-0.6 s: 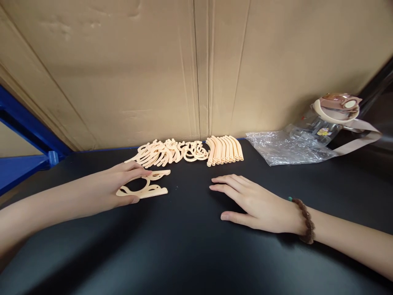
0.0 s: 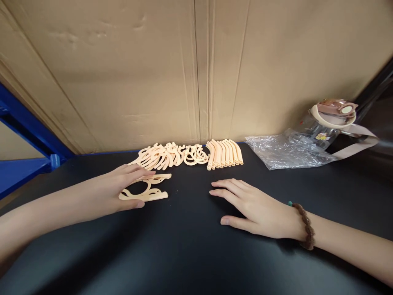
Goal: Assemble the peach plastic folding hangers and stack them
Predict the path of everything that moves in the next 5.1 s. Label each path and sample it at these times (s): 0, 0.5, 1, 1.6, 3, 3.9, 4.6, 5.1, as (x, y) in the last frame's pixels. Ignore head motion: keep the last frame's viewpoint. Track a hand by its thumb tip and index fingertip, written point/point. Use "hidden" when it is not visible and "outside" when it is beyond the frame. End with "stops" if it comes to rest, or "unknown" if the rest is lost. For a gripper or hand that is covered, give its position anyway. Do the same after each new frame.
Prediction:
curved peach hanger arm: hidden hidden hidden (210, 155) (204, 201) (214, 207) (210, 206) (208, 205)
curved peach hanger arm: hidden hidden hidden hidden (236, 150) (239, 147) (211, 194) (209, 199)
left hand: (144, 198)/(155, 176) (150, 169)/(150, 162) (145, 162)/(144, 165) (155, 155)/(149, 159) (191, 203)/(199, 200) (192, 210)/(197, 210) (193, 208)/(197, 190) (192, 205)/(194, 201)
right hand: (222, 223)/(211, 195) (222, 223)/(210, 196) (221, 219)/(209, 193) (216, 148)/(219, 144) (213, 204)/(219, 202) (242, 149)/(243, 146) (230, 200)/(223, 198) (220, 211)/(220, 208)

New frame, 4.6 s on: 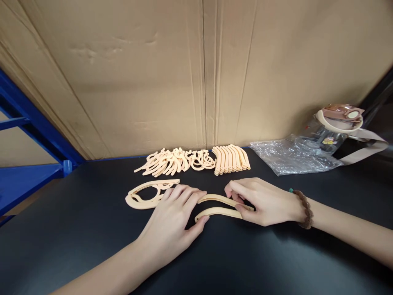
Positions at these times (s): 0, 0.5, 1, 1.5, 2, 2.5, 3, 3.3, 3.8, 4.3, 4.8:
peach hanger hook: hidden hidden hidden (205, 161) (207, 162) (257, 197) (256, 206) (257, 208) (253, 195) stops
pair of peach hanger end pieces: hidden hidden hidden (153, 164) (159, 159) (168, 156) (167, 152) (175, 143) (237, 218) (232, 232) (229, 243)
left hand: (205, 213)/(208, 195) (204, 210)/(205, 206) (204, 200)/(196, 187) (161, 167)/(154, 170) (162, 160)/(160, 157) (174, 160)/(171, 167) (173, 158)/(168, 159) (167, 150)/(165, 157) (214, 235)/(220, 252) (219, 239)/(228, 233) (210, 241)/(225, 241)
right hand: (241, 206)/(234, 204) (231, 216)/(231, 213) (220, 191)/(226, 186) (208, 165)/(212, 169) (212, 176)/(218, 178) (266, 209)/(275, 216) (273, 216)/(283, 223) (265, 219)/(267, 213) (246, 233)/(226, 203) (240, 229)/(240, 229) (245, 253)/(243, 228)

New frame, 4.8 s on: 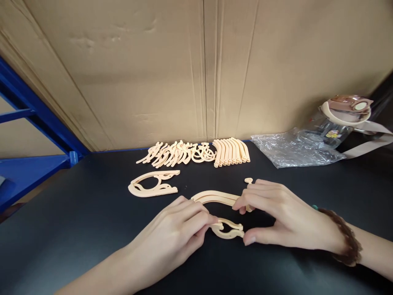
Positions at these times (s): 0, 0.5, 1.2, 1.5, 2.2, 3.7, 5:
curved peach hanger arm: (221, 199) (222, 200) (218, 190) (218, 190) (218, 190) (177, 209) (191, 205)
curved peach hanger arm: (219, 193) (219, 194) (217, 185) stops
peach hanger hook: (249, 183) (249, 183) (249, 183) (249, 183) (256, 202) (259, 172) (244, 189)
pair of peach hanger end pieces: (223, 228) (223, 233) (217, 212) (217, 213) (213, 206) (222, 215) (222, 215)
left hand: (206, 225)/(220, 226) (210, 237)/(223, 238) (208, 227)/(218, 219) (205, 226)/(218, 221) (201, 211)/(209, 208) (174, 164)/(177, 164) (212, 218)/(228, 209)
right hand: (239, 237)/(238, 215) (238, 208)/(228, 200) (238, 190)/(233, 183) (248, 179)/(244, 173) (260, 183)/(258, 191) (245, 183)/(242, 189) (240, 199)/(240, 195)

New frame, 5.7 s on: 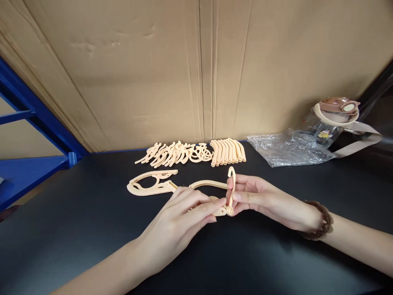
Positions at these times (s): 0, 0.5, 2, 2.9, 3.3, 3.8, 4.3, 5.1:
curved peach hanger arm: (193, 199) (191, 200) (185, 203) (179, 200) (165, 198) (177, 208) (178, 212) (189, 205)
curved peach hanger arm: (212, 184) (212, 184) (212, 184) (211, 183) (210, 176) (221, 182) (224, 185) (223, 191)
peach hanger hook: (233, 186) (235, 185) (240, 185) (186, 162) (178, 157) (207, 160) (211, 164) (211, 165)
left hand: (209, 214)/(227, 202) (209, 213)/(226, 203) (209, 211)/(222, 202) (189, 188)/(191, 178) (183, 163)/(190, 166) (210, 172)/(216, 177) (213, 176)/(222, 178) (214, 183)/(218, 191)
right hand: (231, 197)/(230, 197) (230, 195)/(234, 195) (227, 195)/(237, 198) (216, 185)/(212, 180) (215, 175)/(215, 181) (225, 186)/(225, 190) (227, 189)/(227, 190) (226, 194)/(231, 201)

